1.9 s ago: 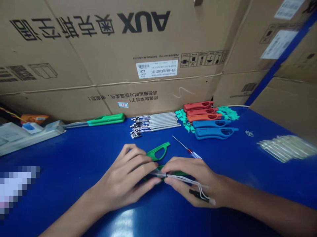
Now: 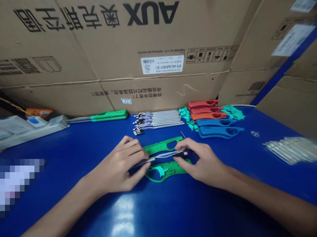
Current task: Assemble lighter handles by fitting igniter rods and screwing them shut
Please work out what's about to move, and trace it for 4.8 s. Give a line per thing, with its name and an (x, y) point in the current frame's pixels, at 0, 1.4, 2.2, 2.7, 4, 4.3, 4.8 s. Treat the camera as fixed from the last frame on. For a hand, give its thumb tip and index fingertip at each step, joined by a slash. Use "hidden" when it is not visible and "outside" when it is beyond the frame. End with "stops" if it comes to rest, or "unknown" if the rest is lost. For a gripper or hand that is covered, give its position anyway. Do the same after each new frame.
metal igniter rod with wires: (147, 161) (143, 169) (143, 171) stops
left hand: (148, 162)/(150, 163) (142, 172)/(142, 173) (144, 172)/(143, 174) (145, 170)/(145, 173) (151, 176)/(152, 170) (160, 175)/(157, 171) (161, 177)/(160, 170)
right hand: (177, 157)/(177, 153) (173, 169)/(170, 172) (175, 173)/(175, 174) (180, 169)/(180, 174) (180, 171)/(177, 176) (180, 173)/(179, 177) (177, 173)/(177, 177)

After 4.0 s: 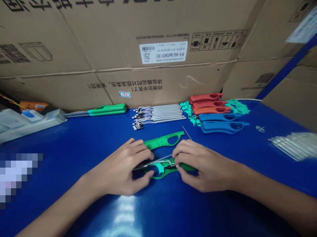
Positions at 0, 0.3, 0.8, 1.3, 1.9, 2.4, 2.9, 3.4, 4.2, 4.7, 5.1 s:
left hand: (151, 171)/(152, 166) (160, 171)/(158, 166) (161, 173)/(160, 165) (158, 171)/(159, 165) (158, 170)/(162, 161) (157, 171)/(160, 163) (155, 172)/(161, 161) (154, 173)/(161, 162) (155, 171)/(159, 165) stops
right hand: (181, 167)/(178, 172) (181, 168)/(181, 173) (178, 169)/(178, 173) (178, 169)/(176, 172) (177, 169)/(179, 173) (176, 170)/(177, 172) (175, 171)/(174, 174) (176, 171)/(173, 173) (173, 171)/(175, 174) (171, 171)/(176, 174) (171, 169)/(176, 174)

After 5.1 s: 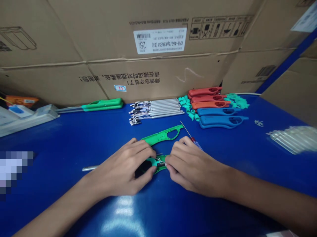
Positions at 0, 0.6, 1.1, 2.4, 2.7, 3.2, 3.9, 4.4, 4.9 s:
left hand: (153, 166)/(156, 163) (153, 167)/(155, 163) (154, 164)/(156, 161) (156, 180)/(156, 159) (157, 173)/(150, 165) (158, 175)/(151, 164) (158, 173)/(149, 163) (159, 178)/(157, 161) (159, 176)/(157, 161)
right hand: (169, 164)/(173, 169) (168, 165)/(170, 169) (167, 164)/(170, 170) (171, 168)/(168, 169) (172, 168)/(167, 171) (172, 167)/(171, 172) (172, 167)/(168, 168) (167, 165)/(171, 169) (168, 167)/(168, 167)

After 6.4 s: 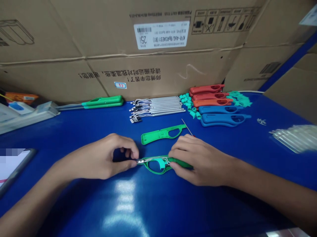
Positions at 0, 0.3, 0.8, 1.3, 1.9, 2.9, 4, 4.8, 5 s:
green handle half with teal trigger: (167, 163) (168, 163) (169, 163) (169, 163) (168, 162) (167, 166) (166, 169) stops
left hand: (137, 163)/(136, 165) (140, 163)/(138, 167) (141, 164)/(137, 164) (142, 165)/(146, 158) (143, 157)/(148, 161) (140, 165)/(138, 170) (152, 165)/(154, 168) (157, 174)/(154, 168) (156, 173)/(151, 168)
right hand: (172, 163)/(172, 165) (172, 167)/(173, 166) (172, 167)/(174, 167) (171, 167)/(172, 165) (171, 168)/(171, 163) (171, 171)/(169, 167) (167, 177)/(168, 172) stops

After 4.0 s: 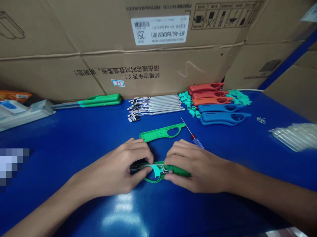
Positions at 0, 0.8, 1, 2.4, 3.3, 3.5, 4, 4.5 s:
left hand: (150, 165)/(152, 168) (156, 174)/(153, 168) (155, 173)/(150, 168) (157, 173)/(144, 171) (156, 171)/(144, 170) (156, 171)/(143, 171) (157, 169)/(152, 165) (156, 170)/(151, 168)

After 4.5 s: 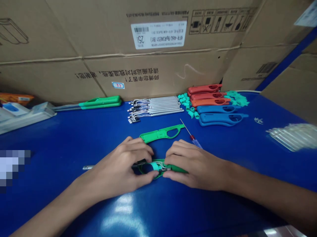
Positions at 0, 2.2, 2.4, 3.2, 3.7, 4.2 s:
metal igniter rod with wires: (137, 164) (132, 168) (130, 172) (131, 170) (133, 169) (134, 170)
clear plastic fuel tank: hidden (266, 142) (245, 147) (180, 161) (178, 167) (176, 166)
left hand: (156, 170)/(151, 168) (156, 173)/(158, 169) (156, 176)/(156, 172) (156, 173)/(157, 173) (157, 169)/(159, 170) (158, 169)/(160, 171)
right hand: (165, 175)/(167, 170) (269, 137)/(259, 134) (234, 142)/(226, 138) (173, 165)/(170, 169) (175, 170)/(173, 174) (172, 169)/(168, 170)

